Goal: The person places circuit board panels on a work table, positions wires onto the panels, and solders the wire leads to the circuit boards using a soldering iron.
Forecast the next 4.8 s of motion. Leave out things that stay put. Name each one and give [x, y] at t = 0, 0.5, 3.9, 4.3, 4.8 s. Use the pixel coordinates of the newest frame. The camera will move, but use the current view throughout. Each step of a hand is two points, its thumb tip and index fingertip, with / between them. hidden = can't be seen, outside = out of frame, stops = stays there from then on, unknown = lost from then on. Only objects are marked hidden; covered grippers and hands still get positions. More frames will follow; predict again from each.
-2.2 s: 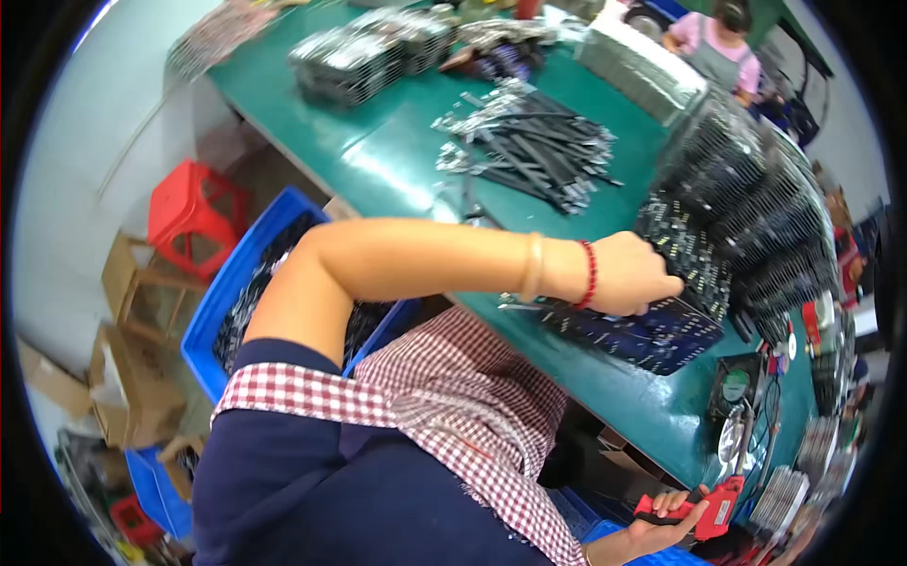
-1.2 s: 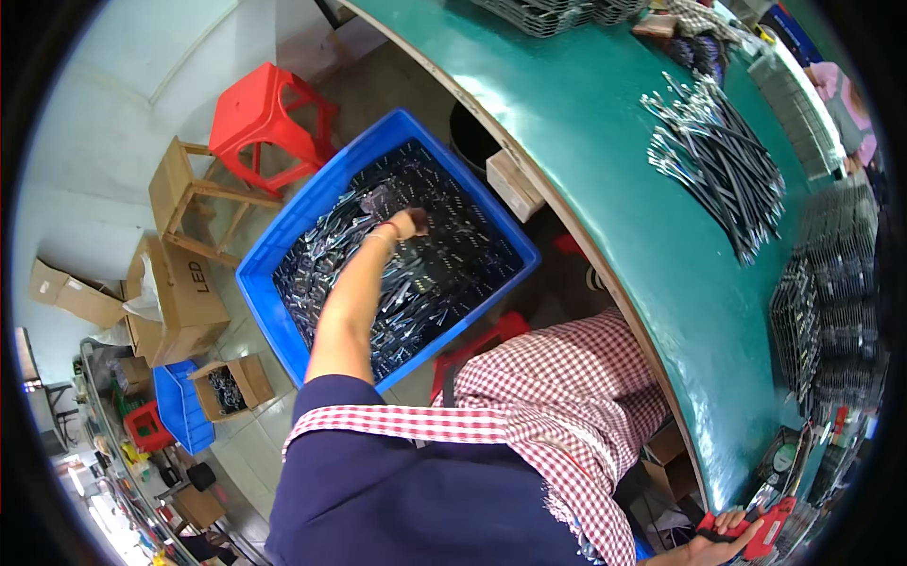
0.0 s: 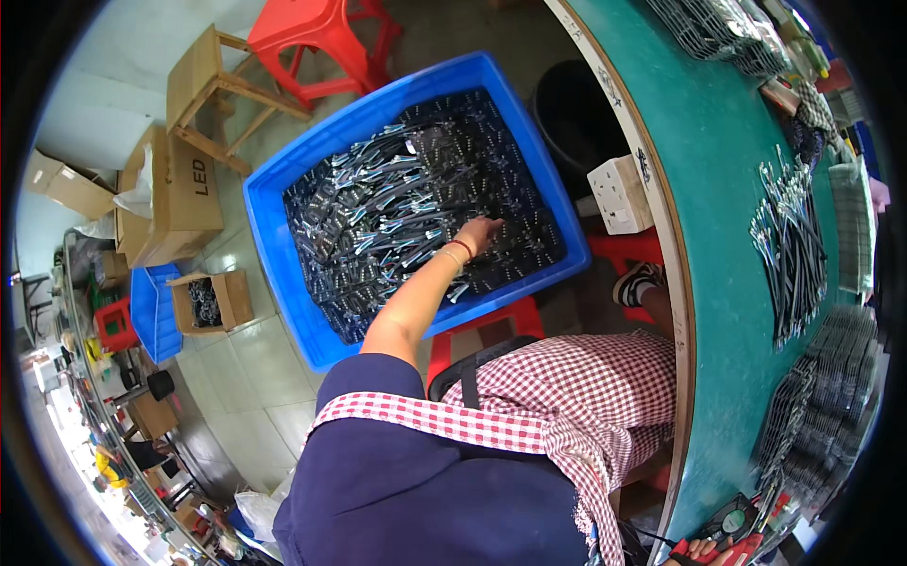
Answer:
red soldering gun: [740, 548] [738, 557] outside stops
left hand: [491, 237]/[502, 223] [394, 184]/[392, 174] [775, 264]/[782, 274] [768, 429]/[804, 392] [775, 400]/[811, 367]
right hand: [738, 552]/[721, 547] [736, 555]/[719, 553] outside/[667, 565] stops

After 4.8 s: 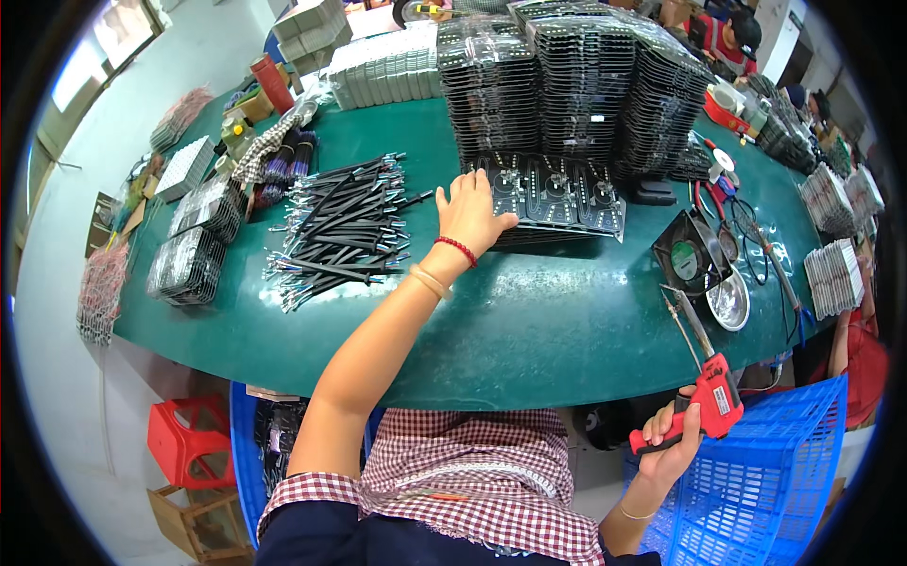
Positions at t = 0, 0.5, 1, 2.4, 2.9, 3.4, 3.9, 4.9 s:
red soldering gun: [714, 391] [718, 398] [719, 403] [731, 409] [725, 400] [667, 356] [687, 363] [581, 343]
black circuit board panel: [550, 195] [553, 193] [550, 192] [513, 295] stops
black circuit board panel: hidden hidden hidden [539, 195] [533, 368] [523, 366] [508, 366] [508, 366]
black sleeved wire: hidden hidden hidden hidden hidden hidden [358, 283] [360, 314]
left hand: [510, 221]/[477, 167] [519, 205]/[496, 181] [545, 209]/[538, 193] [535, 209]/[552, 226] [520, 409]/[543, 424] [506, 408]/[536, 420] [356, 276]/[360, 266] [412, 321]/[436, 310]
right hand: [701, 404]/[689, 389] [703, 409]/[692, 397] [704, 414]/[695, 401] [717, 420]/[706, 405] [710, 410]/[698, 395] [654, 372]/[637, 363] [675, 378]/[658, 364] [574, 367]/[564, 365]

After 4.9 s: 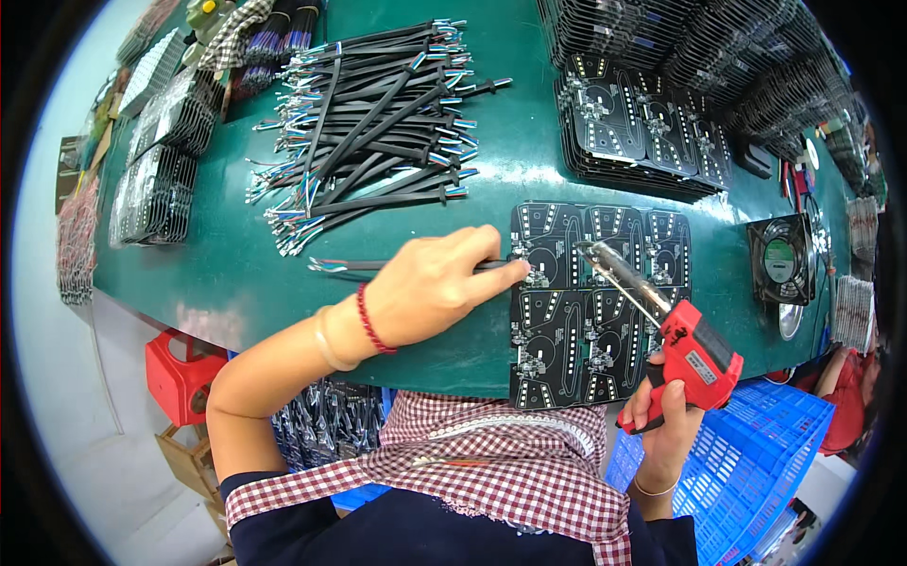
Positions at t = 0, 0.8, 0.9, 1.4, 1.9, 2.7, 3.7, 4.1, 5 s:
red soldering gun: [687, 344] [631, 363] [630, 363] [645, 364] [632, 367] [636, 366] [650, 356] [655, 344] [703, 345]
black sleeved wire: [404, 266] [405, 271] [405, 272] [403, 271] [404, 267] [404, 260] [401, 265] [401, 266] [439, 271]
left hand: [482, 278]/[523, 269] [474, 279]/[512, 265] [476, 279]/[513, 264] [485, 284]/[505, 263] [489, 282]/[506, 264] [487, 287]/[506, 268] [489, 287]/[507, 268] [488, 288]/[506, 269] [471, 231]/[484, 210]
right hand: [680, 378]/[657, 357] [605, 397]/[606, 382] [604, 396]/[604, 386] [616, 396]/[614, 374] [605, 400]/[601, 398] [612, 400]/[609, 382] [626, 393]/[622, 376] [638, 379]/[630, 374] [688, 374]/[671, 355]

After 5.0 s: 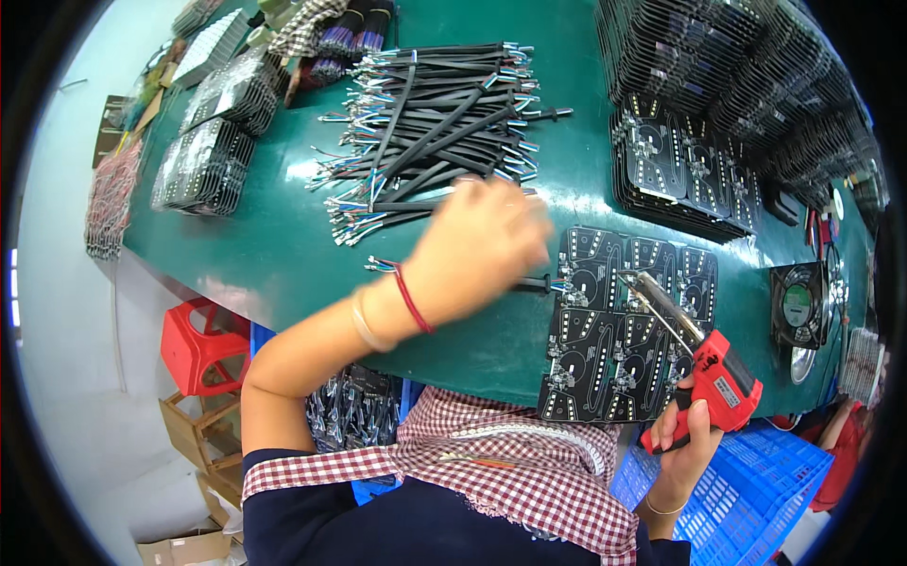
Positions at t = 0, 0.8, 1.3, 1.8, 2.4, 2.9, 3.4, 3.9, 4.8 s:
red soldering gun: [719, 374] [737, 395] [712, 384] [709, 382] [696, 379] [695, 380] [684, 387] [685, 388] [694, 391]
left hand: [521, 246]/[535, 228] [573, 303]/[616, 298] [576, 302]/[618, 292] [583, 304]/[619, 297] [586, 296]/[619, 290] stops
right hand: [702, 400]/[688, 381] [724, 420]/[710, 401] [695, 410]/[685, 396] [691, 406]/[682, 394] [676, 406]/[671, 399] [673, 407]/[670, 410] [654, 417]/[661, 408] [653, 421]/[664, 401] [673, 415]/[669, 406]

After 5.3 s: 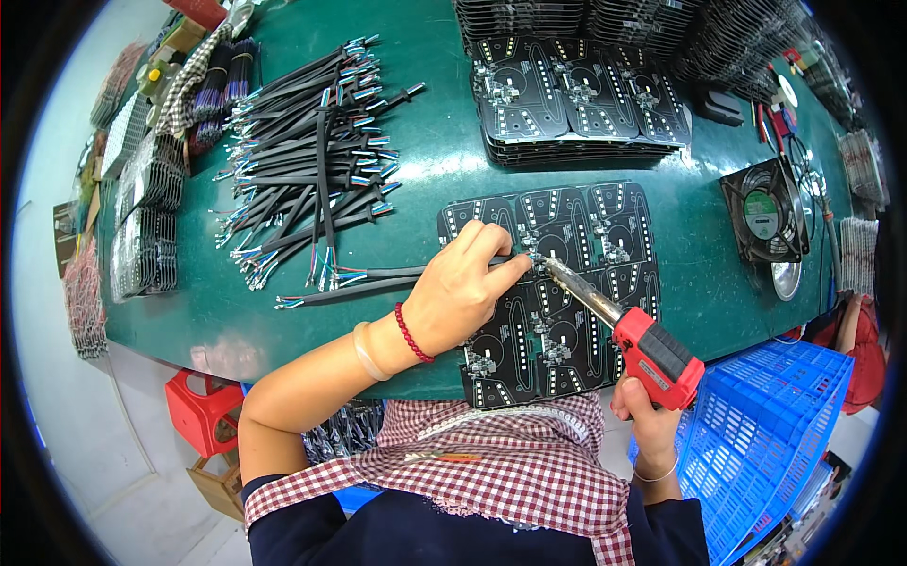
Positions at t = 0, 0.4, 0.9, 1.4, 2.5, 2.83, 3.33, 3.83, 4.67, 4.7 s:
red soldering gun: [646, 348] [649, 346] [649, 347] [644, 349] [661, 345] [651, 345] [667, 335] [665, 321] [742, 321] [743, 319]
right hand: [619, 385]/[625, 367] [625, 381]/[628, 365] [625, 382]/[626, 388] [623, 382]/[626, 366] [634, 375]/[632, 357] [632, 375]/[626, 374] [649, 370]/[645, 353] [651, 360]/[646, 373] [730, 345]/[707, 326] [732, 343]/[710, 325]

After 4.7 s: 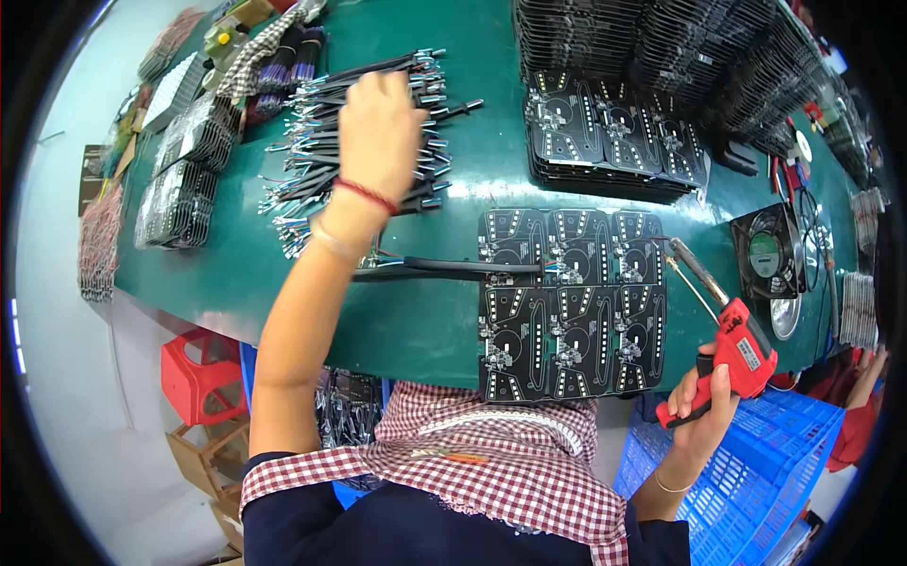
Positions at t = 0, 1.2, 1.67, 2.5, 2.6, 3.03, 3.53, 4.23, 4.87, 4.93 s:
red soldering gun: [740, 342] [709, 354] [692, 353] [692, 355] [686, 358] [680, 361] [701, 364] [677, 369] [684, 367] [684, 367]
left hand: [418, 111]/[406, 86] [576, 275]/[612, 262] [576, 278]/[606, 263] stops
right hand: [729, 363]/[709, 347] [694, 380]/[684, 365] [670, 380]/[667, 377] [673, 381]/[672, 365] [667, 383]/[667, 369] [662, 387]/[663, 380] [675, 387]/[676, 369] [660, 391]/[655, 399] [664, 391]/[665, 378] [663, 391]/[664, 379]

